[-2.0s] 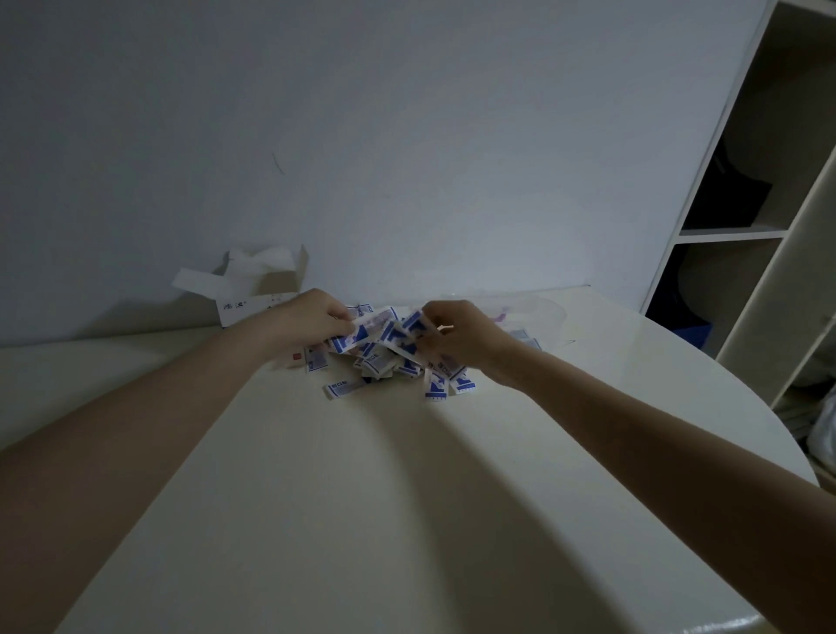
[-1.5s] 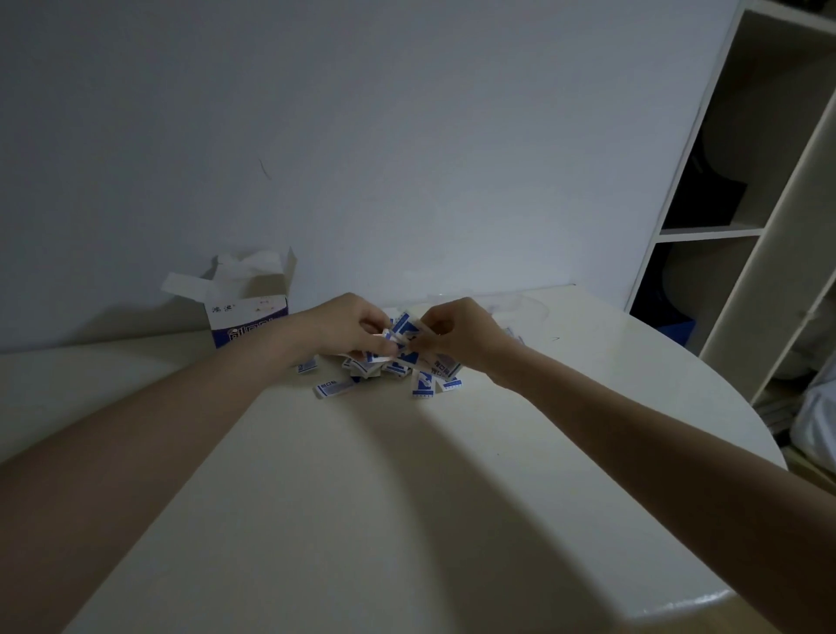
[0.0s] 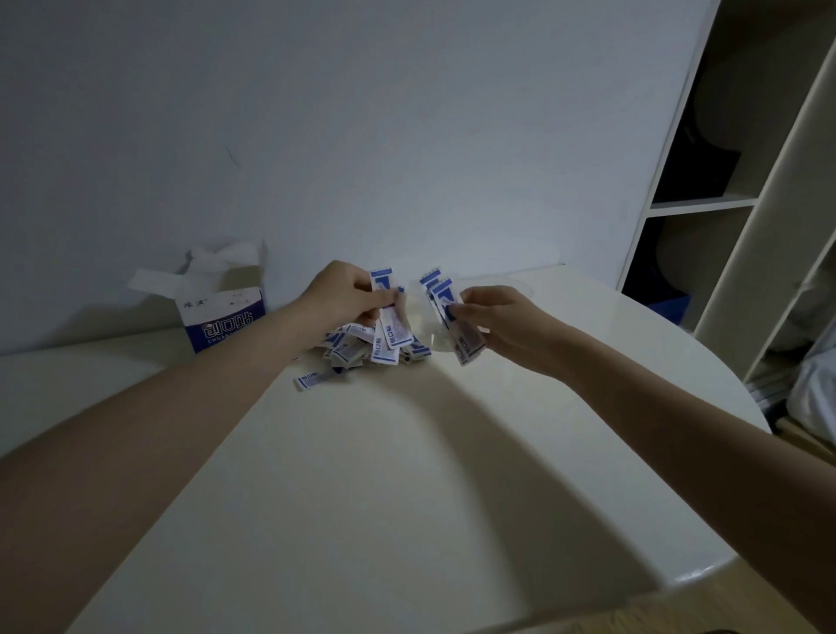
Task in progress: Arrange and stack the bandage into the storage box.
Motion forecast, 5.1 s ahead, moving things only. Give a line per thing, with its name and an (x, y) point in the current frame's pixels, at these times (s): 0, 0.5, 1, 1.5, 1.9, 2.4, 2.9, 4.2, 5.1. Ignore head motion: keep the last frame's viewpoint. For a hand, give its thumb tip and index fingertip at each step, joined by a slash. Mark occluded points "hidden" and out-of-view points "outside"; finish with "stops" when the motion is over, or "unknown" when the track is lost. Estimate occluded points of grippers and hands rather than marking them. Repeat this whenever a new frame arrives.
bunch of blue-and-white bandages: (452, 318) (405, 337) (402, 374) (422, 374) (426, 322) (470, 283) (473, 311) (476, 311) (465, 314)
left hand: (402, 291)/(379, 306) (390, 321)/(380, 307) (392, 382)/(381, 387) (405, 387)/(403, 376) (389, 325)/(388, 334) (432, 275)/(427, 254) (431, 290)/(435, 298) (455, 279)/(446, 295) (369, 365)/(369, 350)
right hand: (448, 310)/(453, 318) (403, 324)/(406, 319) (411, 375)/(415, 369) (452, 375)/(453, 378) (452, 326)/(456, 336) (496, 283)/(496, 272) (494, 295)/(488, 290) (496, 284)/(494, 287) (409, 360)/(408, 335)

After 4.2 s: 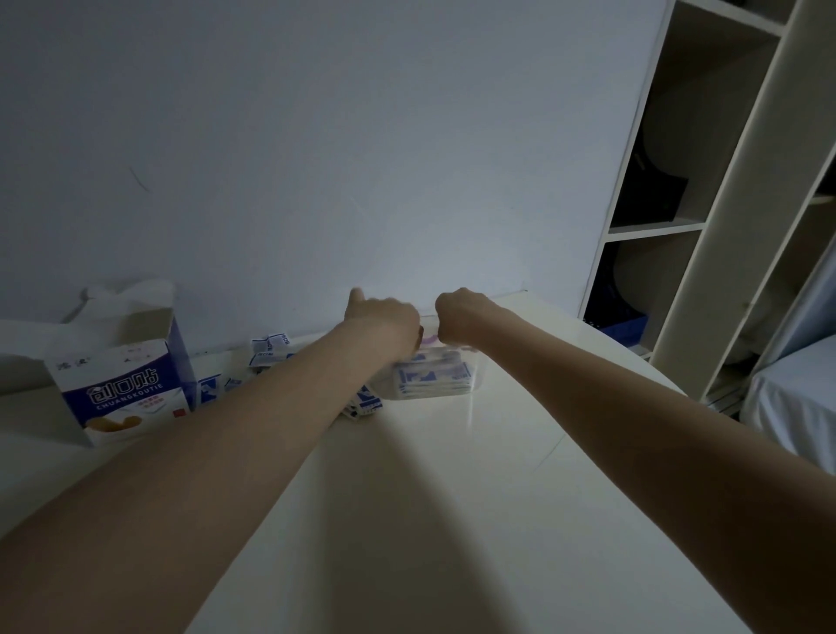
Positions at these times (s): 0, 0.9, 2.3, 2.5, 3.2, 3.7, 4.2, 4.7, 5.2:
bunch of blue-and-white bandages: hidden (332, 413) (333, 388) (321, 396) (335, 441) (350, 426) (374, 449) (388, 444) (388, 444)
left hand: (408, 318)/(397, 338) (307, 424)/(309, 405) (323, 391)/(327, 391) (335, 392)/(338, 380) (340, 457)/(320, 453) (324, 439)/(314, 430) (336, 455)/(354, 436) (352, 428)/(359, 441) (361, 418)/(360, 430)
right hand: (454, 323)/(452, 326) (354, 418)/(354, 386) (350, 385)/(345, 388) (341, 391)/(332, 388) (367, 433)/(364, 419) (396, 408)/(401, 397) (400, 422)/(389, 412) (417, 429)/(419, 430) (440, 424)/(421, 432)

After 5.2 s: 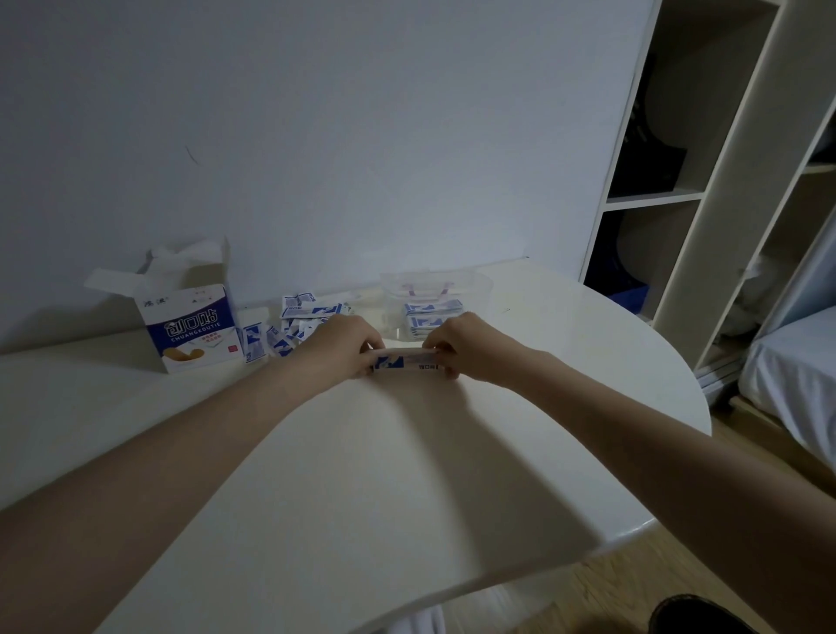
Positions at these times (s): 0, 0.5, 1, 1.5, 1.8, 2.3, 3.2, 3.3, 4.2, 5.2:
bunch of blue-and-white bandages: (405, 361) (405, 359) (410, 295) (439, 293) (441, 304) (444, 306) (432, 309) (432, 309) hidden hidden
bunch of blue-and-white bandages: hidden hidden hidden hidden hidden hidden hidden hidden (335, 298) (348, 322)
left hand: (382, 350)/(381, 360) (372, 353)/(376, 362) (375, 292)/(377, 285) (407, 278)/(413, 279) (420, 278)/(406, 296) (433, 276)/(415, 300) (356, 270)/(359, 277) (349, 317)/(344, 317) (312, 311)/(310, 312) (302, 340)/(284, 343)
right hand: (447, 355)/(431, 363) (432, 353)/(428, 359) (444, 291)/(437, 296) (456, 288)/(452, 286) (456, 294)/(458, 289) (453, 290)/(467, 301) (413, 244)/(412, 256) (382, 289)/(367, 299) (348, 305)/(349, 314) (349, 325)/(344, 330)

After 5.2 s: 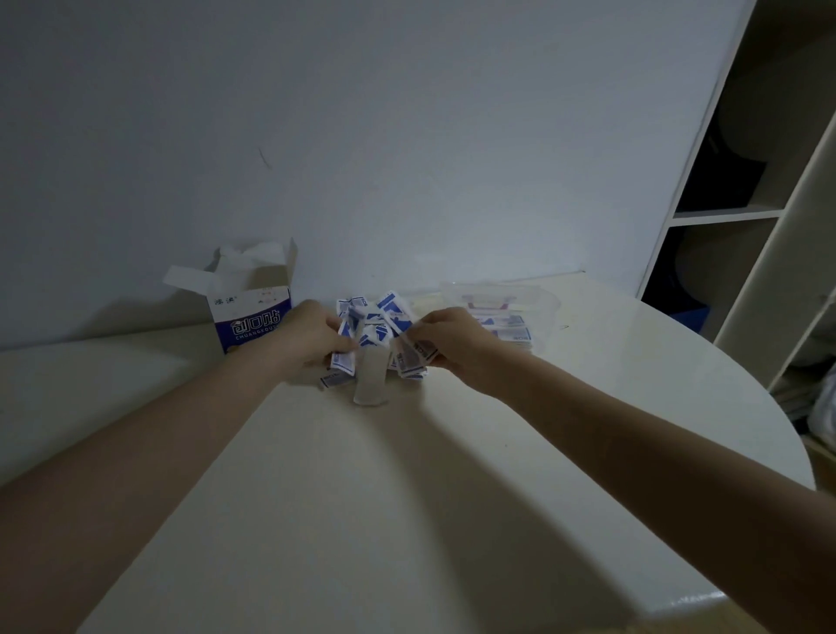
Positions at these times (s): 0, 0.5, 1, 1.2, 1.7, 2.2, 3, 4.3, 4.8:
bunch of blue-and-white bandages: (408, 332) (427, 331) (420, 367) (427, 345) (411, 375) (423, 336) (448, 378) (499, 278) (505, 310)
left hand: (359, 347)/(343, 350) (402, 372)/(372, 377) (356, 378)/(352, 372) (377, 346)/(384, 362) (366, 392)/(338, 390) (360, 349)/(354, 342) (425, 383)/(418, 386) (457, 269)/(456, 262) (463, 283)/(465, 281)
right hand: (408, 336)/(404, 340) (443, 313)/(434, 304) (434, 359)/(434, 363) (421, 330)/(435, 343) (419, 369)/(409, 365) (420, 328)/(424, 336) (456, 380)/(468, 371) (528, 270)/(525, 263) (534, 291)/(531, 285)

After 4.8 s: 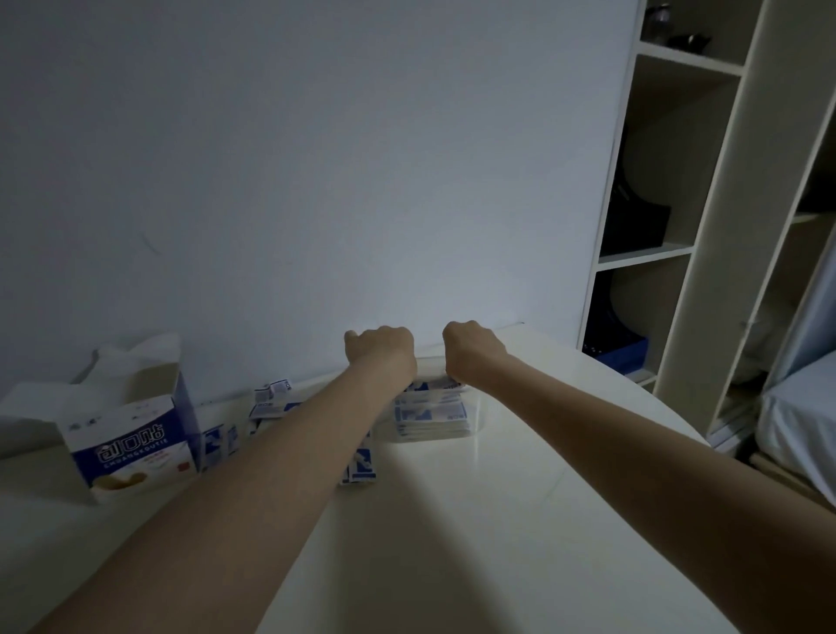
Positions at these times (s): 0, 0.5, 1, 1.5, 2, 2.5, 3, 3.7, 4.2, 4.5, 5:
bunch of blue-and-white bandages: (361, 464) (361, 464) (361, 464) (343, 475) (316, 463) (319, 457) (313, 421) (342, 470) (357, 476) (378, 355) (430, 395)
left hand: (388, 361)/(392, 356) (396, 369)/(397, 373) (373, 324)/(374, 342) (290, 455)/(313, 445) (309, 418)/(323, 449) (313, 468)/(317, 462) (283, 431)/(280, 426) (337, 483)/(331, 460) (324, 471)/(337, 463) (340, 348)/(341, 340) (383, 382)/(386, 390)
right hand: (465, 361)/(459, 358) (457, 370)/(453, 373) (410, 318)/(412, 330) (356, 442)/(329, 444) (329, 458)/(345, 460) (330, 436)/(340, 461) (339, 421)/(345, 416) (353, 439)/(362, 440) (402, 457)/(404, 470) (410, 331)/(408, 327) (460, 383)/(457, 371)

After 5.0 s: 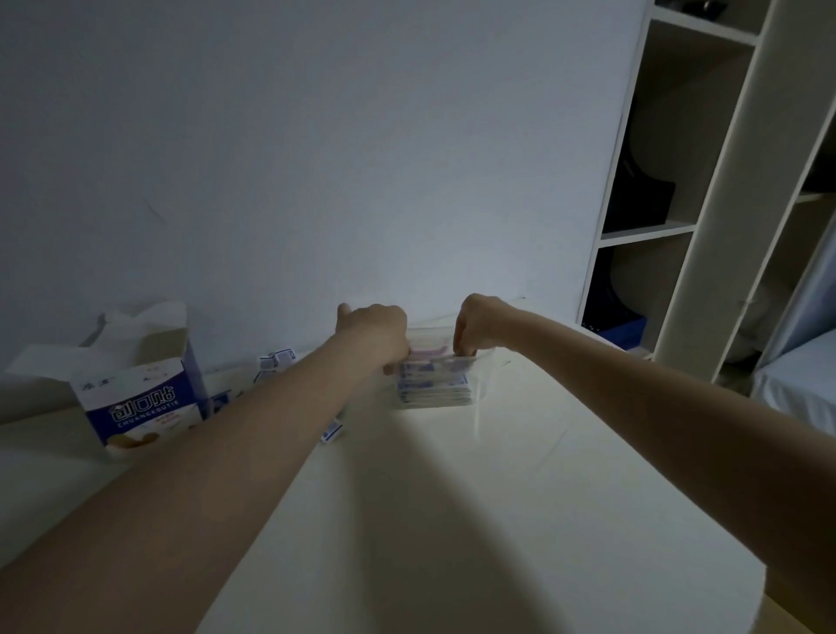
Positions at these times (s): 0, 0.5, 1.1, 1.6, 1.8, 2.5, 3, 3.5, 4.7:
bunch of blue-and-white bandages: hidden hidden hidden (289, 418) (309, 435) (340, 394) (338, 395) (380, 428) (380, 456)
few blue-and-white bandages: hidden hidden hidden hidden hidden (302, 437) (302, 437) (299, 411) (323, 423)
left hand: (387, 350)/(390, 359) (402, 340)/(398, 363) (393, 293)/(382, 310) (266, 435)/(267, 411) (284, 445)/(302, 404) (269, 419)/(276, 421) (314, 395)/(305, 371) (312, 427)/(316, 416) (320, 427)/(338, 380)
right hand: (462, 353)/(459, 341) (469, 344)/(470, 351) (432, 292)/(431, 297) (282, 433)/(301, 405) (322, 432)/(310, 431) (351, 390)/(345, 379) (336, 391)/(337, 389) (378, 427)/(371, 425) (382, 452)/(369, 439)

